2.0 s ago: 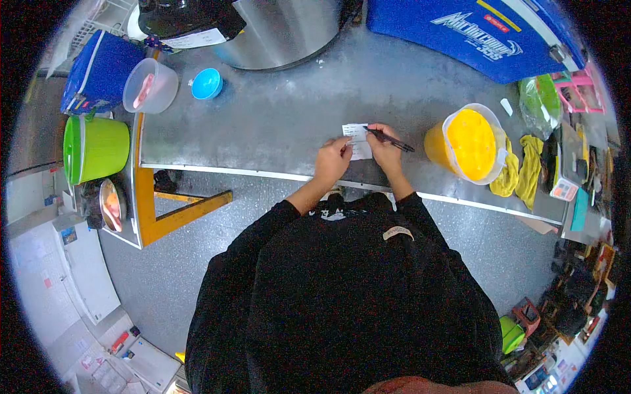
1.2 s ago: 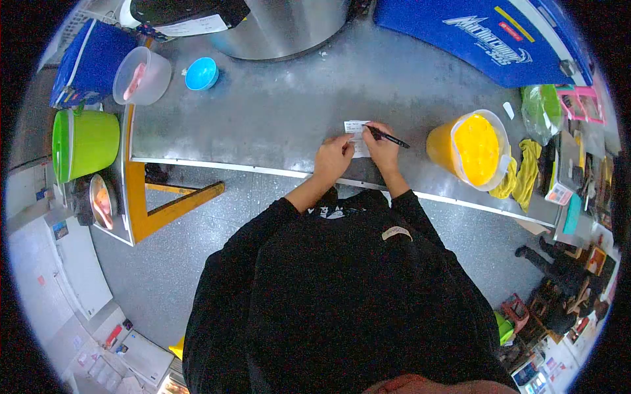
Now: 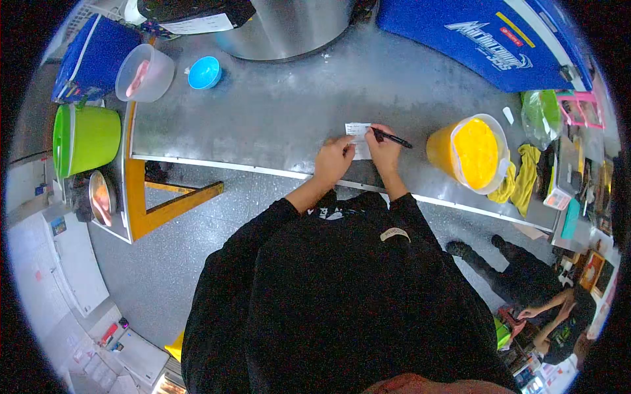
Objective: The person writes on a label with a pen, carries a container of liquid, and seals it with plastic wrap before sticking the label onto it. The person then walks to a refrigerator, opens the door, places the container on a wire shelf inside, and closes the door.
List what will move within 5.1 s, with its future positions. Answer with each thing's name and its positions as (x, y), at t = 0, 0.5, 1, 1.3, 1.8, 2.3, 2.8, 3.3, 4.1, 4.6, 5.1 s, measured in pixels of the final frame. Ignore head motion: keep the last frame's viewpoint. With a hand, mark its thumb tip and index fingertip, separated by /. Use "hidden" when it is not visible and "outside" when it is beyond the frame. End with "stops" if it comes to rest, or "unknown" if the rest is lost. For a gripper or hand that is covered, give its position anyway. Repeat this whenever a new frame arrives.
white paper label: (359, 140) (358, 140) (362, 140) (381, 125) (382, 121) (372, 115) (452, 98) (445, 96) (187, 291) (140, 351) (107, 341)
black pen: (391, 137) (391, 136) (510, 232) (509, 245) hidden hidden hidden hidden hidden hidden hidden
clear plastic jug of yellow liquid: (470, 153) (470, 153) (470, 153) (470, 153) (470, 153) (469, 147) (467, 149) (462, 149) (251, 246) (156, 314) (117, 322)
left hand: (353, 148)/(350, 139) (351, 148)/(349, 138) (350, 143)/(345, 133) (370, 132)/(369, 128) (370, 122)/(370, 122) (363, 120)/(361, 118) (450, 113)/(450, 105) (445, 114)/(448, 103) (195, 299)/(189, 282) (145, 353)/(141, 346) (112, 346)/(110, 341)
right hand: (367, 132)/(372, 129) (369, 131)/(373, 128) (503, 216)/(498, 213) (501, 239)/(495, 237) (503, 244)/(497, 222) (509, 162)/(501, 155) (503, 158)/(494, 156) (494, 153)/(488, 149) (269, 283)/(259, 263) (136, 327)/(140, 325) (98, 322)/(102, 320)

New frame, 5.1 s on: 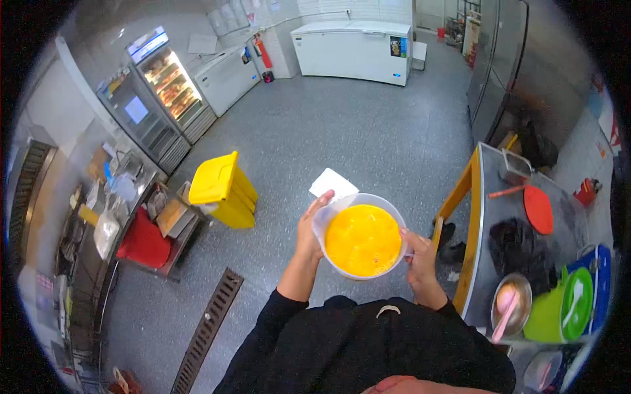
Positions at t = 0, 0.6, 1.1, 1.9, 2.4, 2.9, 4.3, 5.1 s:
white paper label: (333, 186) (349, 48) (359, 29) (377, 14) (376, 10) (375, 11) (366, 19) hidden
clear plastic jug of yellow liquid: (362, 238) (357, 52) (367, 28) (380, 9) (380, 6) (378, 5) hidden hidden
left hand: (324, 200)/(331, 193) (345, 64)/(351, 66) (359, 39)/(362, 40) (376, 20)/(378, 22) (376, 14)/(377, 15) (375, 15)/(376, 16) unknown
right hand: (405, 232)/(399, 236) (386, 77)/(384, 82) (387, 44)/(386, 46) (393, 22)/(393, 24) (391, 15)/(390, 16) (388, 15)/(388, 17) unknown

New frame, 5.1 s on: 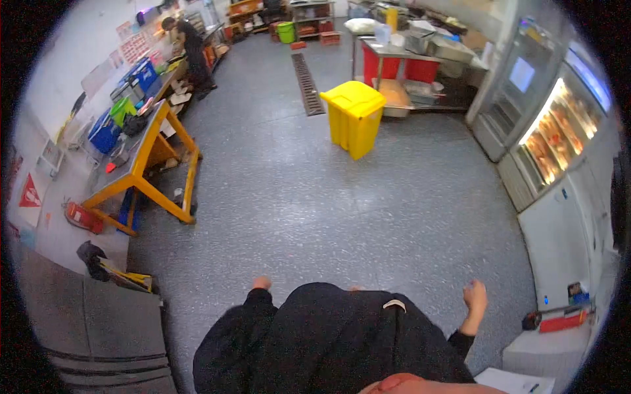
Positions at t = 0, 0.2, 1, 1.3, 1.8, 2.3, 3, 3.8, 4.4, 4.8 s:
yellow roll of plastic wrap: (391, 19) (391, 19) (391, 19) (391, 19) (391, 19) (389, 19) (364, 2) (244, 36) (217, 83) (204, 117)
left hand: (270, 283)/(268, 283) (241, 284)/(239, 287) (262, 100)/(260, 101) (260, 105)/(258, 107) (270, 49)/(269, 49) (297, 46)/(295, 47) (287, 57)/(286, 59) (268, 81)/(265, 87) (227, 51)/(226, 48) (185, 78)/(193, 76)
right hand: (468, 284)/(475, 277) (407, 179)/(412, 173) (364, 75)/(369, 75) (339, 36)/(341, 36) (345, 11)/(347, 10) (383, 5)/(387, 5) outside (243, 24)/(243, 22) (222, 54)/(211, 55) (179, 73)/(174, 83)

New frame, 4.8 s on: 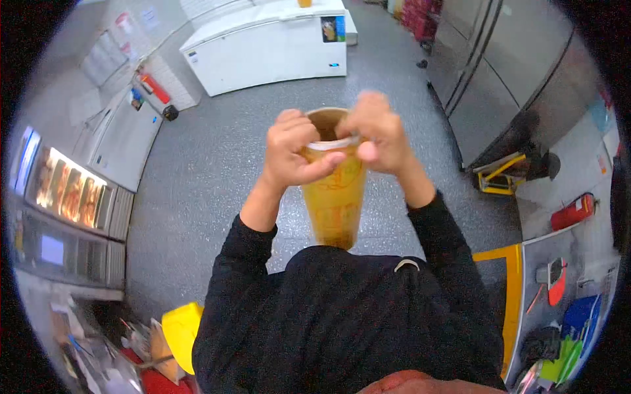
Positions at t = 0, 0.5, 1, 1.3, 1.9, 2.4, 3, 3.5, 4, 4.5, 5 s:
yellow roll of plastic wrap: (333, 182) (326, 61) (313, 31) outside outside outside (315, 6) stops
left hand: (340, 155)/(309, 148) (291, 17)/(293, 28) (283, 27)/(284, 29) (304, 4)/(309, 4) outside outside outside/(299, 0) stops
right hand: (359, 152)/(358, 127) (384, 56)/(364, 62) (354, 4)/(346, 9) outside outside outside outside outside stops

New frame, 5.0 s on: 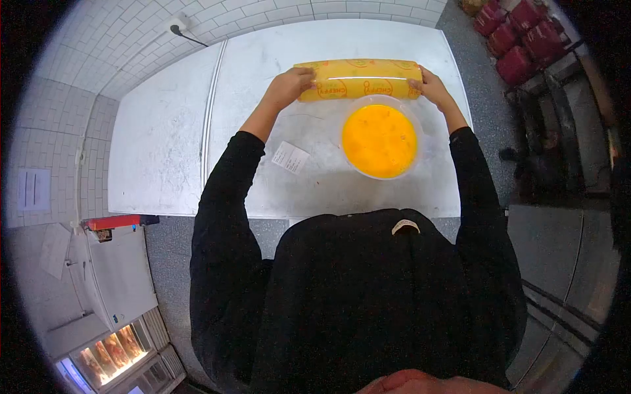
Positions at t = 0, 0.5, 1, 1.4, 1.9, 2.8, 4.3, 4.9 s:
left hand: (310, 83)/(313, 76) (306, 81)/(310, 77) (309, 81)/(305, 81) (310, 77)/(309, 71) (311, 80)/(306, 78) (315, 75)/(312, 75) (318, 97)/(300, 71) (324, 87)/(314, 75)
right hand: (409, 80)/(409, 68) (408, 80)/(408, 68) (410, 80)/(410, 68) (409, 79)/(409, 67) (409, 80)/(410, 67) (408, 79)/(409, 67) (341, 74)/(337, 70) (336, 64)/(335, 64)

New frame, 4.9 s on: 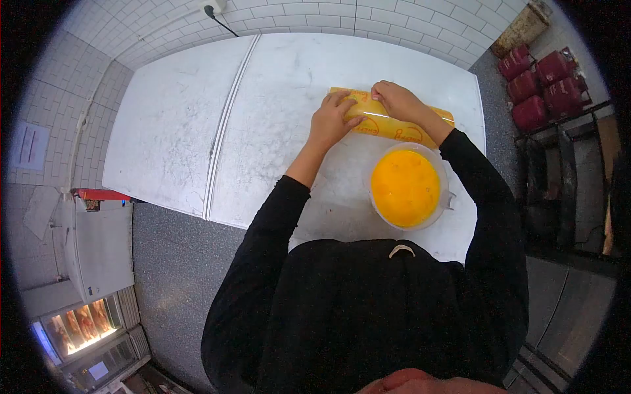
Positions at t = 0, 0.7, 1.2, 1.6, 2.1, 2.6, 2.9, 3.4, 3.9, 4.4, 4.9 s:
yellow roll of plastic wrap: (391, 117) (395, 120) (391, 124) (392, 128) (398, 129) (399, 131) (400, 132) (402, 134) (399, 140) (396, 142) (413, 157)
left hand: (362, 119)/(355, 103) (358, 101)/(364, 97) (357, 98)/(363, 95) (353, 99)/(352, 99) (353, 97)/(356, 95) (350, 99)/(356, 96) (350, 98)/(356, 96) (351, 99)/(355, 98) (349, 97)/(358, 96) (354, 96)/(356, 94) (366, 34)/(365, 32)
right hand: (378, 97)/(377, 96) (387, 102)/(382, 100) (391, 102)/(383, 100) (402, 114)/(395, 108) (420, 119)/(416, 116) (437, 130)/(434, 125) (436, 133)/(434, 130) (445, 137)/(444, 131) (458, 139)/(451, 135) (456, 131)/(454, 127) (517, 98)/(510, 95)

